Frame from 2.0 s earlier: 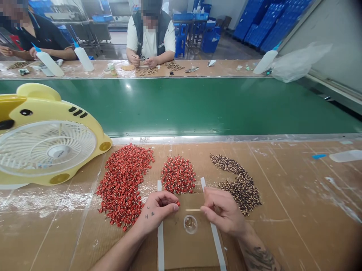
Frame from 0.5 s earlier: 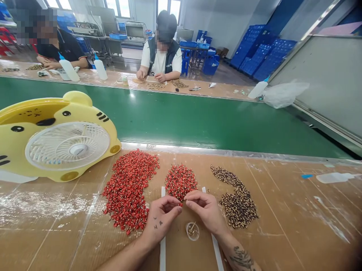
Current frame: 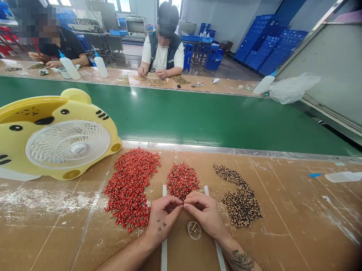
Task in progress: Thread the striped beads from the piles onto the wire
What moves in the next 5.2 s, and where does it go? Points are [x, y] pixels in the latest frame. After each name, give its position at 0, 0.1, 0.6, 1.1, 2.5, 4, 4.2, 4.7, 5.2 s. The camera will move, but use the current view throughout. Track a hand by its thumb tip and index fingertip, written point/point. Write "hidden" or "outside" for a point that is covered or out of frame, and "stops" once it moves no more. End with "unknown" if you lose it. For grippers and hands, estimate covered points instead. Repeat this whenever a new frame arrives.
thin wooden stick: [193, 227] [193, 227] [193, 227] [193, 227] [193, 227] [195, 227] [199, 227] [196, 212] [194, 209]
left hand: [182, 206]/[183, 206] [182, 206]/[183, 207] [184, 211]/[184, 214] [180, 213]/[182, 219] [154, 178]/[153, 181] [187, 213]/[186, 210] [188, 213]/[187, 211] [190, 215]/[189, 213] [188, 210]/[186, 208]
right hand: [185, 204]/[184, 206] [186, 204]/[184, 207] [187, 207]/[187, 210] [187, 210]/[186, 215] [196, 211]/[196, 217] [197, 222]/[199, 228] [203, 223]/[206, 229] [205, 211]/[204, 214] [205, 206]/[208, 215]

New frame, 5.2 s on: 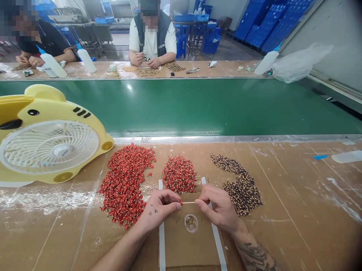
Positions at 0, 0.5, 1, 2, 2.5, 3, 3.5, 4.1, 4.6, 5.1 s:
thin wooden stick: [189, 202] [191, 220] stops
left hand: [183, 205]/[181, 202] [182, 206]/[179, 203] [182, 207]/[180, 203] [179, 202]/[183, 203] [179, 202]/[182, 204] [179, 202]/[184, 203] [179, 203]/[184, 204] [170, 190]/[176, 191] [144, 177]/[149, 176] [150, 176]/[153, 180]
right hand: [199, 200]/[204, 208] [212, 180]/[211, 183] [211, 180]/[209, 184] [187, 202]/[185, 206] [186, 203]/[185, 207] [184, 200]/[183, 203] [184, 202]/[182, 204] [190, 192]/[186, 193] [192, 202]/[191, 206] [195, 204]/[194, 208]

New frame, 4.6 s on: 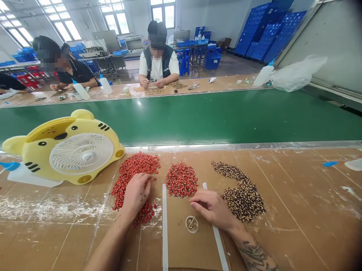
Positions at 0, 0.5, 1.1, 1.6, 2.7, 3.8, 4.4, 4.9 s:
thin wooden stick: [192, 222] [192, 222] [192, 222] [191, 222] [192, 205] [191, 221] stops
red striped bead: hidden hidden [175, 195] [184, 208] [185, 207] [183, 205] [182, 204] [179, 199]
left hand: [150, 181]/[154, 180] [155, 180]/[158, 184] [172, 195]/[176, 197] [184, 208]/[183, 207] [182, 208]/[186, 211] [183, 207]/[183, 208] [182, 206]/[181, 206] [177, 201]/[179, 202]
right hand: [192, 202]/[191, 208] [194, 205]/[193, 209] [192, 221]/[194, 222] [190, 218]/[195, 224] [196, 202]/[198, 207] [202, 195]/[209, 204] [223, 195]/[221, 198] [192, 197]/[191, 199]

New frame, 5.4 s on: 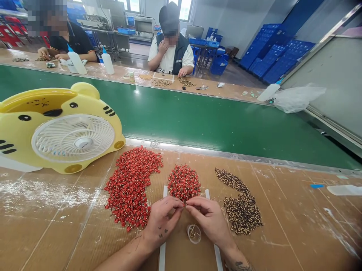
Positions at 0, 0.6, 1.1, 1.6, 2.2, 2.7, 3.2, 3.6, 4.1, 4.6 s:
left hand: [181, 207]/[185, 210] [179, 207]/[184, 210] [185, 213]/[184, 216] [184, 215]/[182, 222] [177, 200]/[179, 201] [155, 179]/[159, 177] [159, 173]/[158, 177] [168, 181]/[169, 185] [185, 213]/[186, 210] [188, 213]/[186, 210]
right hand: [188, 206]/[184, 206] [187, 208]/[180, 205] [188, 211]/[187, 214] [187, 211]/[185, 216] [196, 205]/[191, 200] [198, 223]/[192, 220] [198, 229]/[196, 225] [198, 229]/[196, 225] [194, 227]/[193, 228] [195, 233]/[195, 237]

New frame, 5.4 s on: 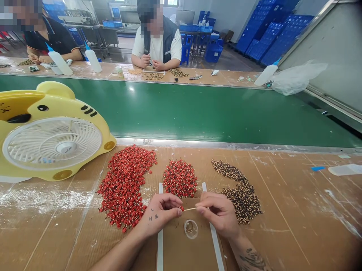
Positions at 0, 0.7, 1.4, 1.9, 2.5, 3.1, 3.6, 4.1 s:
thin wooden stick: [191, 209] [189, 206] [190, 225] stops
dark gold-striped bead: hidden hidden hidden hidden hidden [223, 191] [188, 210] [180, 212]
left hand: [186, 212]/[183, 207] [184, 211]/[182, 208] [181, 208]/[178, 204] [180, 208]/[179, 204] [181, 213]/[179, 207] [180, 211]/[179, 207] [178, 214]/[182, 215] [177, 214]/[182, 214]
right hand: [199, 207]/[197, 212] [195, 203]/[202, 215] [228, 190]/[224, 192] [226, 192]/[224, 198] [227, 192]/[224, 194] [224, 193]/[223, 191] [188, 214]/[188, 212] [181, 214]/[180, 215]

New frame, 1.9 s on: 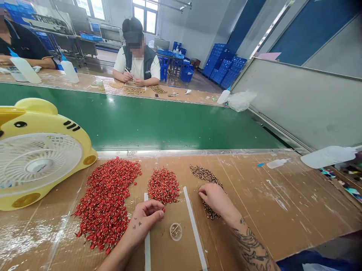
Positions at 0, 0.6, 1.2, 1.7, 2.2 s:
dark gold-striped bead: hidden hidden [200, 191] [172, 212] [166, 215]
left hand: [165, 212]/[164, 210] [166, 217]/[164, 212] [165, 215]/[164, 213] [163, 219]/[167, 218] [163, 218]/[167, 217]
right hand: [203, 192]/[202, 198] [203, 193]/[201, 195] [200, 193]/[200, 192] [172, 216]/[173, 215] [166, 217]/[166, 219]

